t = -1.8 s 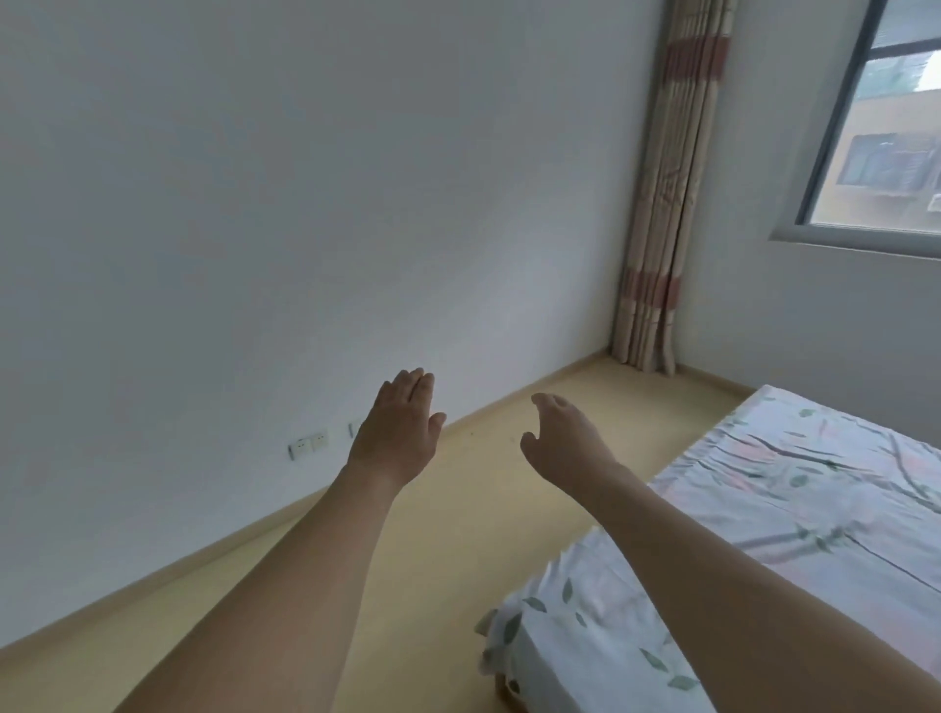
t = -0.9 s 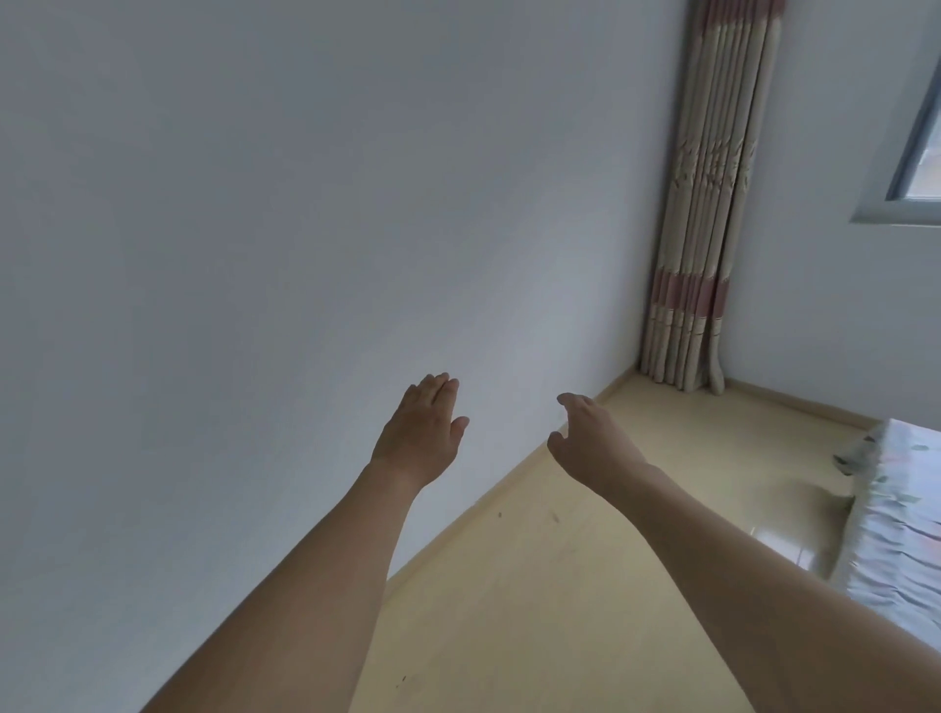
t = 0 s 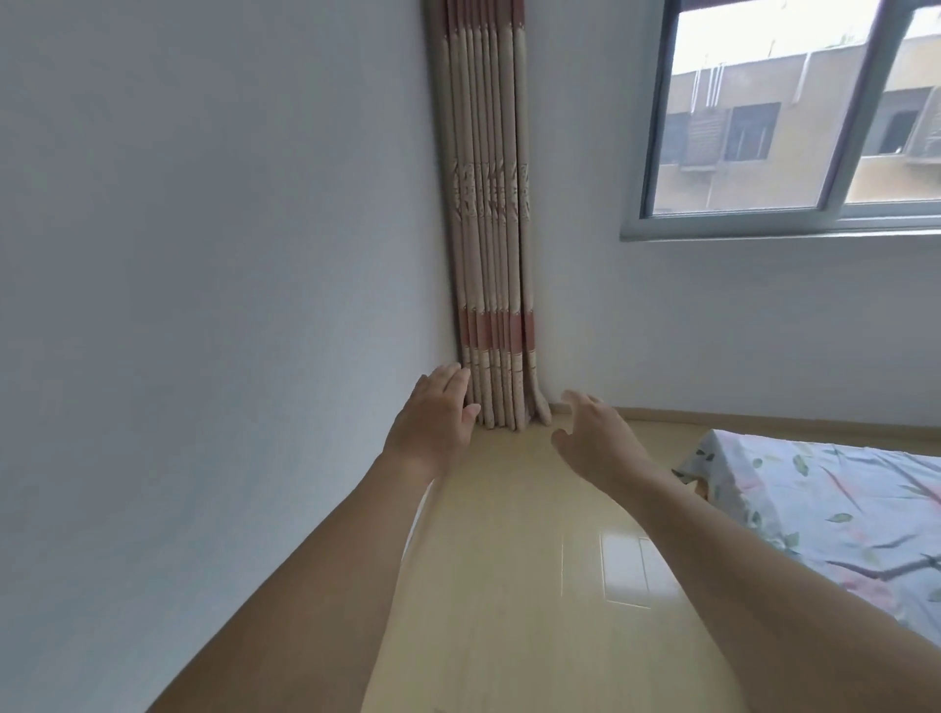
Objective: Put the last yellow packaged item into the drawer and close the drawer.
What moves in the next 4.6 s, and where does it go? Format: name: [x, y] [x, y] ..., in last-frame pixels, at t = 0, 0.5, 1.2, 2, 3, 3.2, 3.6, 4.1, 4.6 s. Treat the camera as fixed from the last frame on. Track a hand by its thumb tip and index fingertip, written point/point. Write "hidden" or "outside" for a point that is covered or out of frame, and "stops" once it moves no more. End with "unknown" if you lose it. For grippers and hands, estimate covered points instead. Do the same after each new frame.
left hand: [473, 399]/[462, 363] [509, 297]/[507, 277] [605, 246]/[608, 233] [761, 211]/[771, 200] outside outside outside outside outside
right hand: [565, 431]/[562, 408] [552, 311]/[557, 297] [629, 260]/[641, 251] [773, 223]/[790, 217] outside outside outside outside outside

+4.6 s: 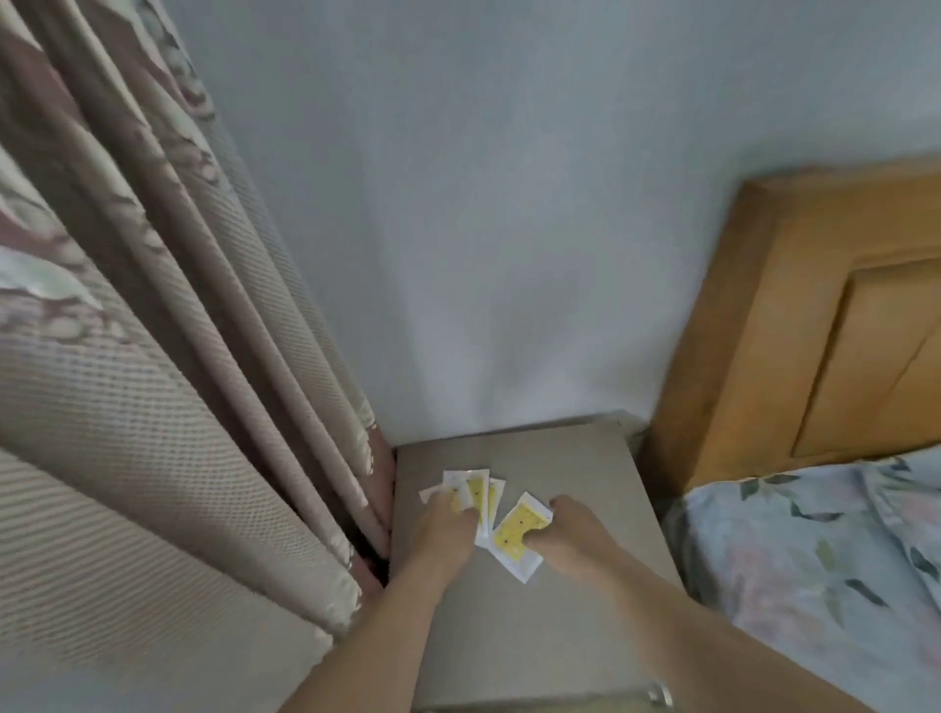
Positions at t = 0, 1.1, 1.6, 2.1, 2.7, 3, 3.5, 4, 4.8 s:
yellow patch packet: [445, 497] [439, 495] [690, 304] hidden hidden hidden hidden hidden hidden
yellow patch packet: [519, 534] [547, 524] [807, 475] hidden hidden hidden hidden hidden hidden
left hand: [469, 509]/[466, 499] [444, 513]/[434, 502] [654, 313]/[657, 320] unknown
right hand: [538, 533]/[542, 523] [555, 509]/[550, 506] [932, 480]/[914, 454] unknown

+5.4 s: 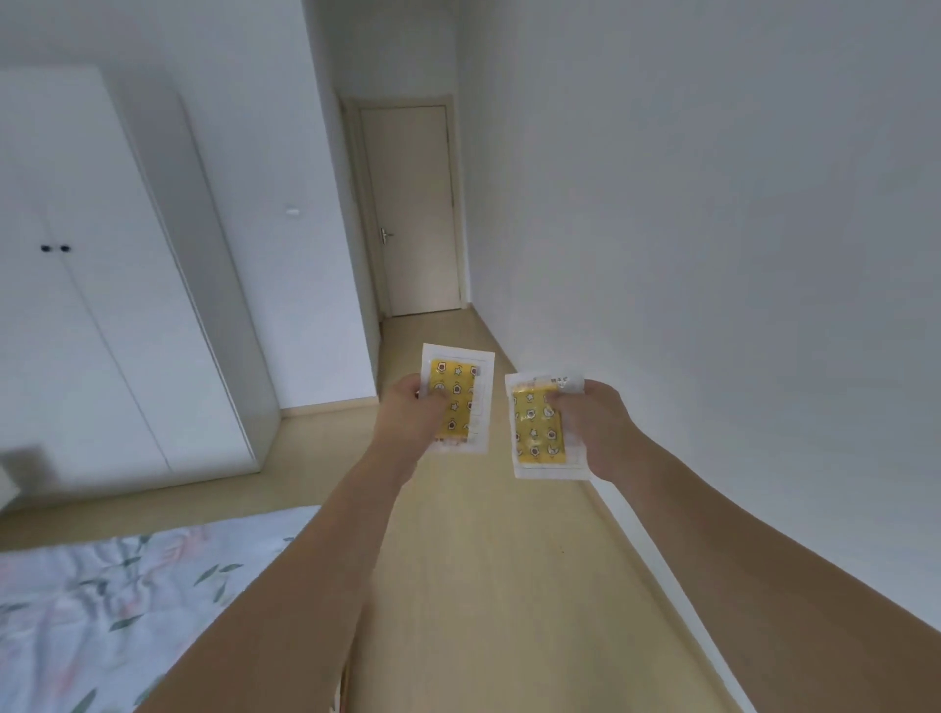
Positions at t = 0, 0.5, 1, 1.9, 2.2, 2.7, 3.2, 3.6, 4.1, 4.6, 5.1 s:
yellow patch packet: [454, 398] [352, 319] [317, 286] [217, 269] [156, 273] [31, 281] outside outside outside outside outside
yellow patch packet: [543, 426] [398, 325] [348, 287] [244, 265] [183, 267] [59, 275] outside outside outside outside outside
left hand: [443, 392]/[453, 383] [343, 315]/[350, 309] [309, 284]/[315, 280] [212, 275]/[214, 270] [146, 278]/[147, 277] [9, 288]/[9, 287] outside outside outside outside outside
right hand: [548, 399]/[543, 392] [400, 311]/[400, 308] [350, 278]/[349, 276] [243, 264]/[241, 262] [179, 268]/[175, 268] [47, 278]/[42, 279] outside outside outside outside outside

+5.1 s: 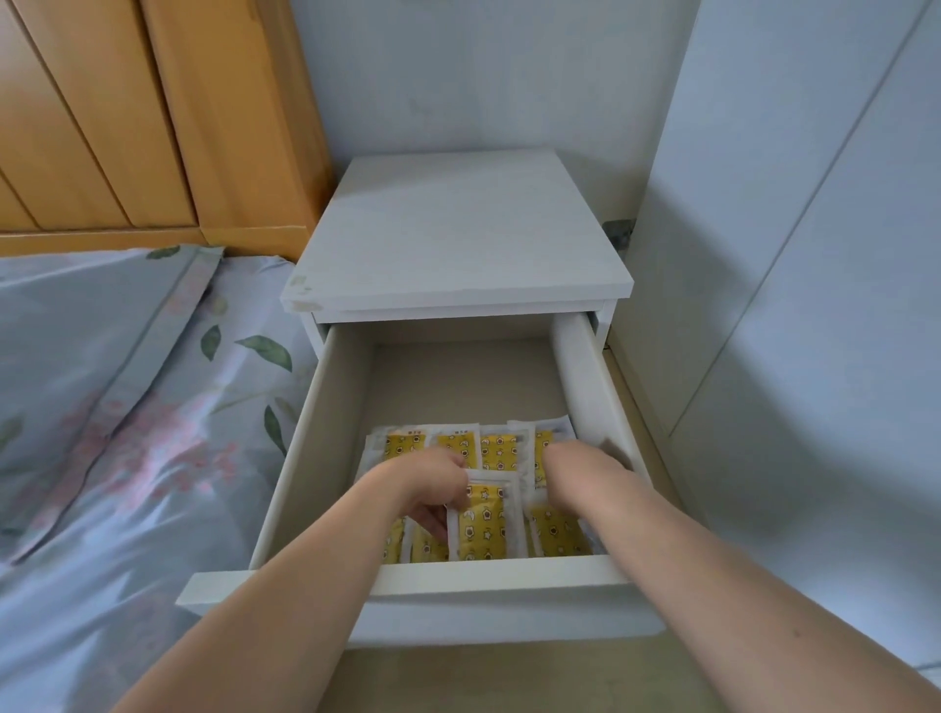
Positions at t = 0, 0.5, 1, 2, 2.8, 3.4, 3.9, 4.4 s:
left hand: [461, 500]/[469, 476] [468, 500]/[474, 490] [459, 464]/[461, 460] unknown
right hand: [568, 485]/[556, 483] [561, 471]/[547, 472] [548, 474]/[536, 475] unknown

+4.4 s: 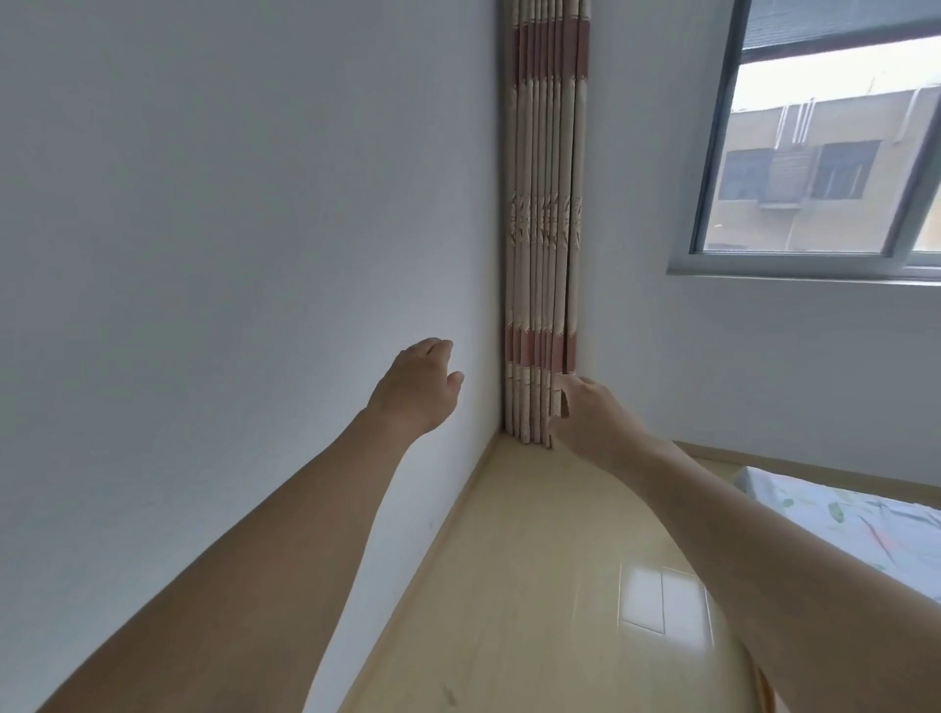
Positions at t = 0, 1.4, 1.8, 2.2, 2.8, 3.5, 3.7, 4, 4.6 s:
left hand: [455, 369]/[446, 341] [667, 243]/[668, 233] [744, 242]/[749, 232] [830, 237]/[840, 230] outside outside outside outside outside
right hand: [563, 417]/[558, 389] [699, 258]/[708, 254] [764, 257]/[778, 252] [848, 254]/[862, 253] outside outside outside outside outside

